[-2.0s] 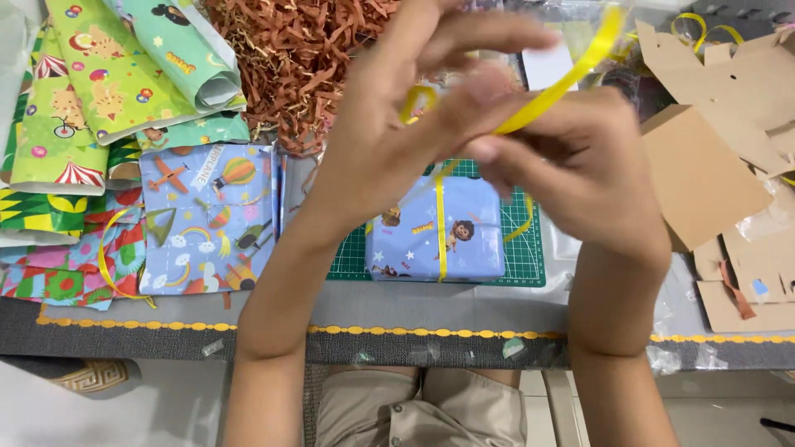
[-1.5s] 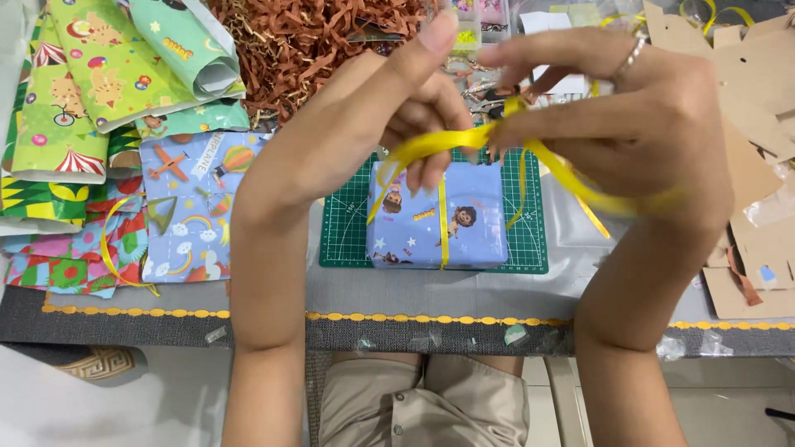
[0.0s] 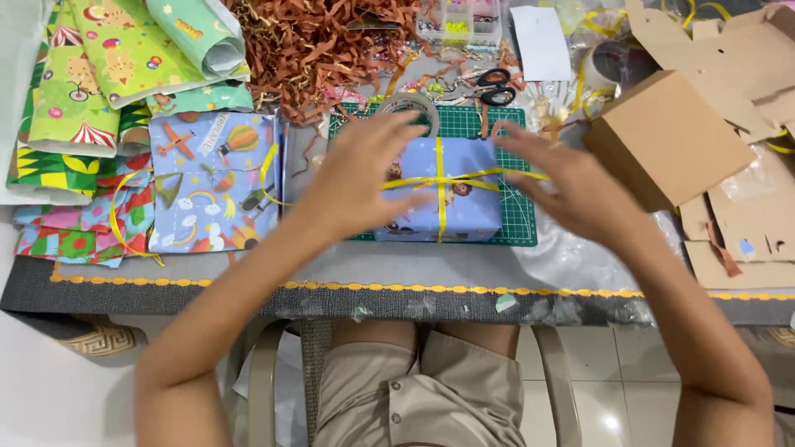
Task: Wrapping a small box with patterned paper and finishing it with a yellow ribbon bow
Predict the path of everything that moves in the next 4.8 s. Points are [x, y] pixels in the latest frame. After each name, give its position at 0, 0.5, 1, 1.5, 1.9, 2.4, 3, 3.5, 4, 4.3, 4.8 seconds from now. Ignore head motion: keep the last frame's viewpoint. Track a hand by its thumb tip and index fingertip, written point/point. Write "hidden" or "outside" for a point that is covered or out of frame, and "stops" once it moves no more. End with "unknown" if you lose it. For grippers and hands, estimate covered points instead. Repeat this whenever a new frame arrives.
left hand: [433, 200]/[418, 123] [436, 242]/[447, 134] [444, 265]/[457, 151] [435, 248]/[441, 175] [430, 259]/[436, 175] [375, 181]/[369, 162] [405, 149]/[408, 153] [381, 158]/[380, 151] [374, 165]/[361, 165] [372, 172]/[355, 172] [346, 172]/[345, 179]
right hand: [511, 177]/[495, 143] [472, 199]/[459, 163] [470, 200]/[462, 163] [475, 196]/[462, 163] [485, 197]/[471, 172] [501, 201]/[505, 186] [505, 176]/[501, 192] [507, 182]/[506, 200] [504, 188]/[503, 196] [496, 185]/[505, 192] [489, 197]/[497, 208]

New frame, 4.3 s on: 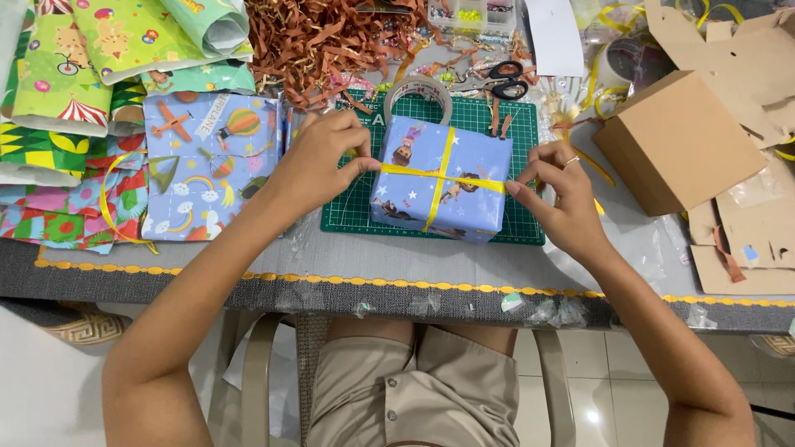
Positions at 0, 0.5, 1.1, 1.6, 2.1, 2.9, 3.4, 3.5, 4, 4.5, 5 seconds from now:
left hand: [381, 164]/[363, 164] [353, 163]/[352, 170] [409, 162]/[403, 151] [424, 155]/[417, 155] [436, 144]/[440, 160] [441, 164]/[432, 168] [432, 179]/[432, 179] [429, 181]/[433, 178] [428, 185]/[440, 167] [429, 175]/[445, 154] [429, 174]/[449, 144]
right hand: [509, 182]/[518, 190] [503, 194]/[510, 206] [502, 196]/[507, 207] [502, 195]/[508, 206] [503, 174]/[506, 185] [474, 142]/[465, 157] [468, 172]/[452, 182] [465, 177]/[451, 182] [459, 190]/[449, 176] [466, 187]/[444, 164] [473, 177]/[448, 153]

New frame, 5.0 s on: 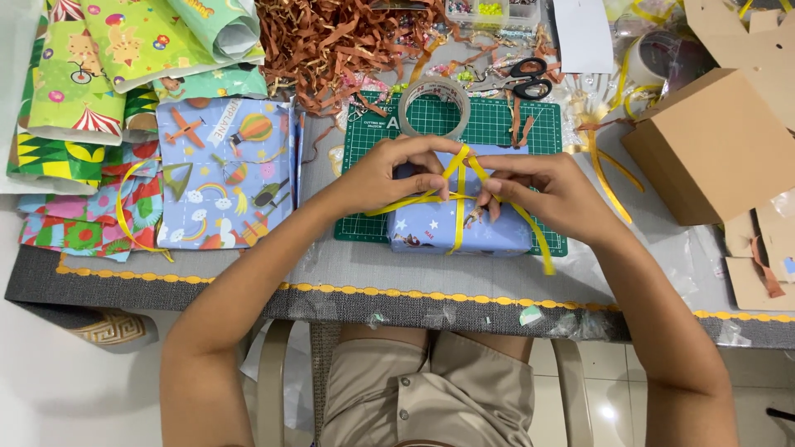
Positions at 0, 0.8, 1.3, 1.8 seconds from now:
left hand: [446, 184]/[468, 152] [459, 195]/[448, 153] [453, 198]/[442, 154] [453, 179]/[442, 161]
right hand: [493, 187]/[467, 162] [466, 188]/[460, 180] [467, 193]/[460, 185] [485, 185]/[464, 184]

